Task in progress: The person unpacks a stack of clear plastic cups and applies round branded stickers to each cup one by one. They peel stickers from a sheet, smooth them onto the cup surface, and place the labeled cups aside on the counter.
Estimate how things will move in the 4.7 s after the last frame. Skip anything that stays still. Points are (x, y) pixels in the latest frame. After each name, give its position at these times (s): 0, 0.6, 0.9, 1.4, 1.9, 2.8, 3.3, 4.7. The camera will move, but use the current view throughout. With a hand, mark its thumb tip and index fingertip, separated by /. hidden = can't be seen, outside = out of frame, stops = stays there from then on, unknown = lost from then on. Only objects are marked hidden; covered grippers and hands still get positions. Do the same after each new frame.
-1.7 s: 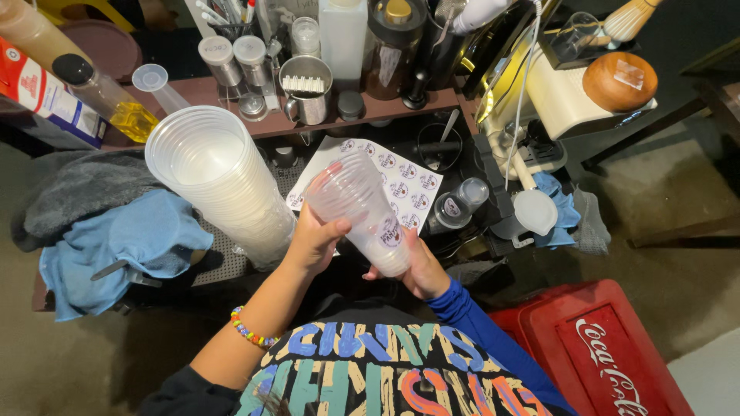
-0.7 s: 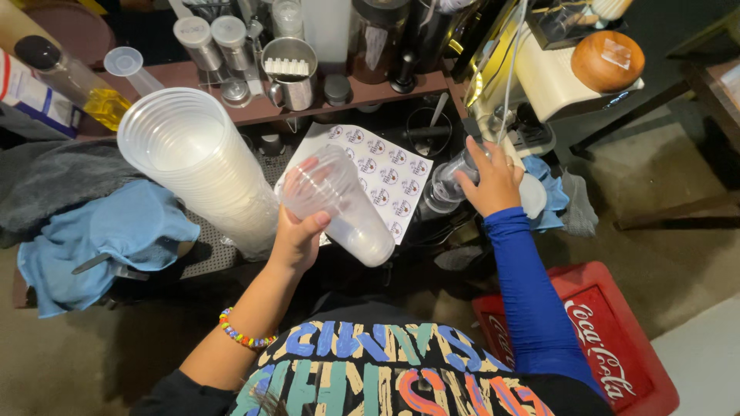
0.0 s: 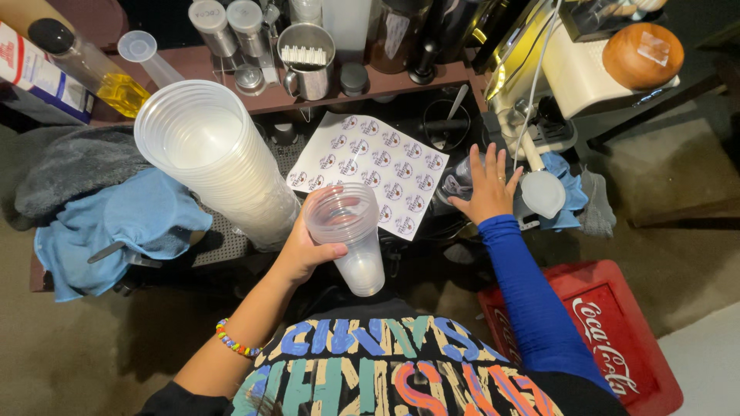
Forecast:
short stack of clear plastic cups: (350, 237) (320, 261) (314, 264) (327, 235) (353, 258) (311, 251) (318, 250) (334, 250)
white sheet of round stickers: (370, 171) (327, 159) (329, 165) (324, 175) hidden hidden hidden hidden
round logo sticker: hidden hidden hidden hidden (385, 193) (366, 209) (371, 218) (385, 206)
left hand: (344, 253)/(338, 190) (311, 244)/(328, 219) (301, 240)/(326, 232) (305, 221)/(330, 178) (343, 290)/(382, 212) (255, 253)/(347, 199) (275, 247)/(354, 198) (285, 247)/(368, 194)
right hand: (451, 202)/(476, 145) (356, 207)/(356, 170) (331, 210)/(326, 186) (357, 230)/(362, 218) (408, 178)/(402, 170) (376, 214)/(379, 183) (401, 201)/(396, 193) (392, 204)/(395, 192)

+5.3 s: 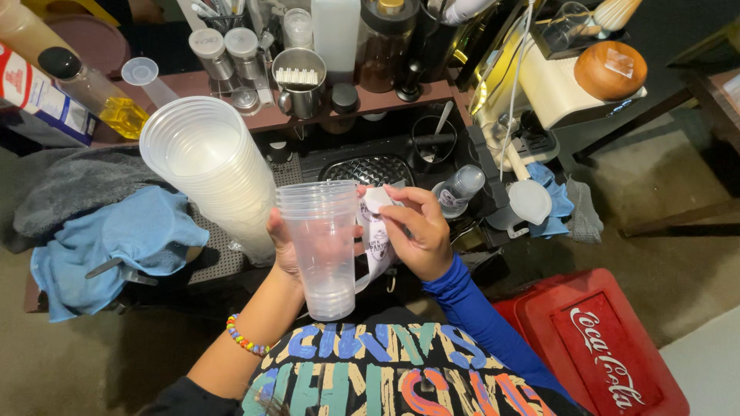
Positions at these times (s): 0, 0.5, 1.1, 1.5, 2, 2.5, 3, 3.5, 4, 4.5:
short stack of clear plastic cups: (323, 246) (325, 251) (321, 253) (314, 251) (306, 244) (308, 242) (318, 253) (333, 245) (359, 224) (353, 193)
white sheet of round stickers: (376, 243) (388, 246) (379, 203) (375, 229) (387, 197) (394, 206) (394, 224) (412, 231) (428, 198) (407, 157)
round logo sticker: (377, 200) (419, 136) (406, 127) (401, 131) (398, 150) (439, 119) (433, 109) (446, 115) (456, 93) (443, 77)
round logo sticker: hidden hidden hidden hidden (361, 208) (367, 183) (372, 159) (392, 138) (406, 129) (404, 69)
round logo sticker: hidden hidden hidden hidden hidden hidden hidden (395, 218) (413, 191) (399, 138)
left hand: (264, 214)/(357, 188) (270, 223)/(362, 208) (285, 242)/(356, 213) (273, 253)/(350, 199) (255, 218)/(343, 188) (253, 216)/(339, 196) (281, 256)/(348, 200) (314, 244)/(358, 213) (350, 235)/(377, 193) (333, 176)/(357, 156)
right hand: (386, 218)/(382, 210) (404, 213)/(432, 151) (387, 193)/(416, 143) (371, 207)/(406, 149) (371, 204)/(393, 167) (400, 220)/(439, 139) (407, 219)/(437, 127) (398, 217)/(439, 134) (415, 190)/(455, 110) (405, 137)/(441, 91)

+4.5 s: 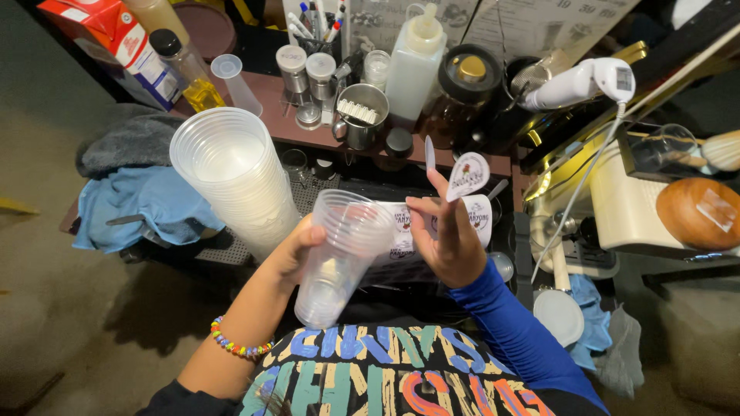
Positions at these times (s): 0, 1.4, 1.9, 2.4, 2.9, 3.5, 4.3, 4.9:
short stack of clear plastic cups: (341, 254) (299, 279) (280, 265) (310, 253) (299, 245) (285, 243) (301, 274) (330, 250)
white sheet of round stickers: (410, 237) (366, 268) stops
clear plastic cup with sticker: hidden hidden hidden hidden hidden hidden (294, 309) (347, 278)
round logo sticker: (468, 174) (504, 150) (575, 201) (479, 222) (469, 209) (441, 193) (440, 208) (454, 249)
round logo sticker: (430, 154) (448, 151) (464, 187) (396, 223) (380, 210) (358, 198) (384, 196) (391, 238)
round logo sticker: (401, 220) (370, 223) (401, 254) (354, 296) (328, 292) (308, 281) (305, 322) (366, 278)
left hand: (320, 235)/(366, 214) (244, 283)/(342, 219) (196, 232)/(308, 189) (240, 206)/(343, 208) (271, 291)/(329, 196) (267, 294)/(312, 191) (276, 317)/(347, 228) (278, 267)/(333, 203)
right hand: (416, 215)/(451, 195) (397, 242)/(497, 168) (418, 269)/(568, 229) (377, 305)/(489, 232) (357, 296)/(478, 220) (337, 283)/(450, 207) (293, 319)/(444, 221) (368, 320)/(458, 257)

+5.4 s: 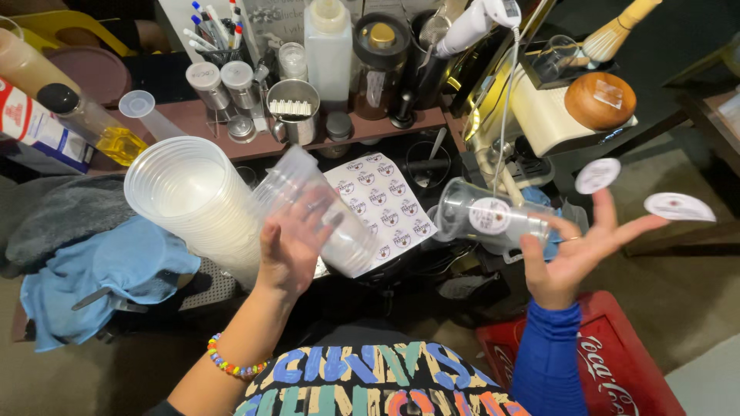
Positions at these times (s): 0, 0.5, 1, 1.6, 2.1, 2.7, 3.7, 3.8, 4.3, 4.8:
short stack of clear plastic cups: (314, 210) (325, 236) (317, 236) (316, 208) (319, 253) (306, 237) (328, 229) (328, 229) (326, 228) (321, 233)
clear plastic cup with sticker: (488, 218) (465, 203) (450, 216) hidden hidden hidden hidden hidden hidden hidden
round logo sticker: (679, 208) (519, 137) (496, 159) (495, 145) (495, 107) (484, 113) (455, 144) (455, 144) (471, 145) (487, 140)
round logo sticker: (598, 176) (492, 146) (484, 160) (401, 209) (391, 241) (373, 206) (359, 259) (359, 259) (351, 258) (337, 263)
round logo sticker: (490, 216) (458, 221) (437, 224) hidden hidden hidden hidden hidden hidden hidden
left hand: (268, 221)/(306, 181) (285, 205)/(338, 209) (274, 210)/(328, 212) (293, 210)/(318, 184) (292, 302)/(354, 237) (290, 284)/(334, 215) (326, 279)/(334, 196) (326, 278)/(334, 196) (331, 280)/(330, 194) (321, 280)/(341, 203)
right hand: (522, 234)/(654, 220) (454, 203)/(512, 146) (447, 214)/(488, 170) (422, 230)/(497, 165) (396, 237)/(487, 137) (394, 206)/(484, 135) (383, 251)/(467, 164) (382, 251)/(467, 163) (376, 251)/(475, 172) (359, 259)/(474, 176)

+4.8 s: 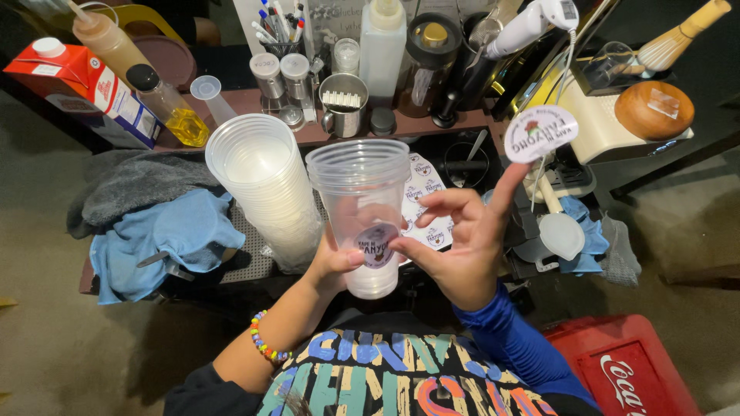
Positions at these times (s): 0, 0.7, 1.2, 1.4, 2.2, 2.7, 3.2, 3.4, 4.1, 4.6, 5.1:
short stack of clear plastic cups: (363, 214) (379, 202) (403, 201) (399, 183) (378, 216) (383, 215) (388, 217) (390, 219) (393, 221) (394, 221) (404, 229)
clear plastic cup with sticker: (369, 240) (382, 225) (416, 223) (452, 222) (473, 212) (488, 205) stops
round logo sticker: (540, 133) (481, 154) (471, 192) (535, 190) (461, 180) (438, 226) (422, 243) (415, 244) (407, 242) (404, 243) (408, 248)
round logo sticker: (377, 244) (396, 229) (429, 222) (455, 229) hidden hidden hidden hidden (472, 213) stops
left hand: (363, 257)/(382, 188) (366, 221)/(379, 190) (384, 202)/(383, 163) (374, 177)/(369, 150) (368, 201)/(381, 190) (376, 211)/(384, 184) (380, 231)/(389, 184) (385, 241)/(389, 186) (389, 242)/(391, 188) (396, 254)/(391, 187) (398, 257)/(405, 192)
right hand: (398, 242)/(522, 168) (387, 244)/(477, 169) (447, 240)/(473, 199) (488, 237)/(544, 194) (473, 197)/(475, 177) (457, 233)/(457, 206) (445, 237)/(444, 235) (435, 236)/(436, 234) (425, 235)/(426, 233) (419, 239)/(425, 234) (427, 233)/(434, 227)

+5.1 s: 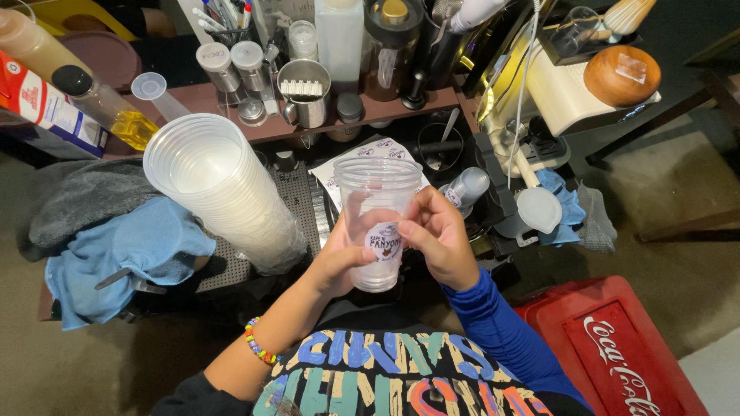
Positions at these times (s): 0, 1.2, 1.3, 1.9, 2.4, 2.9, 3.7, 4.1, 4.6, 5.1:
short stack of clear plastic cups: (377, 222) (369, 196) (353, 187) (353, 179) (332, 242) (330, 263) (353, 232) (352, 239) (332, 242) (352, 249)
white sheet of round stickers: (387, 179) (387, 179) (387, 179) (387, 179) (387, 179) (364, 195) (412, 197) (410, 197) (401, 231) (410, 206)
clear plastic cup with sticker: (377, 240) (374, 215) (364, 206) (470, 195) (465, 178) (466, 179) (466, 179) (466, 179) hidden hidden
round logo sticker: (384, 242) (384, 218) (369, 200) (462, 196) (451, 189) (447, 193) hidden hidden hidden hidden
round logo sticker: hidden hidden hidden hidden hidden hidden (464, 206) (465, 215) (449, 219) (487, 169)
left hand: (370, 255)/(375, 182) (363, 204)/(356, 170) (337, 193)/(341, 167) (304, 192)/(302, 149) (277, 206)/(344, 203) (305, 232)/(335, 230) (353, 236)/(355, 195) (361, 269)/(351, 200) (324, 250)/(333, 201) (357, 277)/(350, 207)
right hand: (401, 224)/(410, 217) (374, 238)/(400, 192) (370, 254)/(388, 185) (500, 212)/(505, 176) (467, 177)/(488, 147) (390, 181)/(417, 162) (482, 219)/(496, 193) (474, 214)/(479, 199) (459, 224)/(461, 213) (454, 238)/(475, 187)

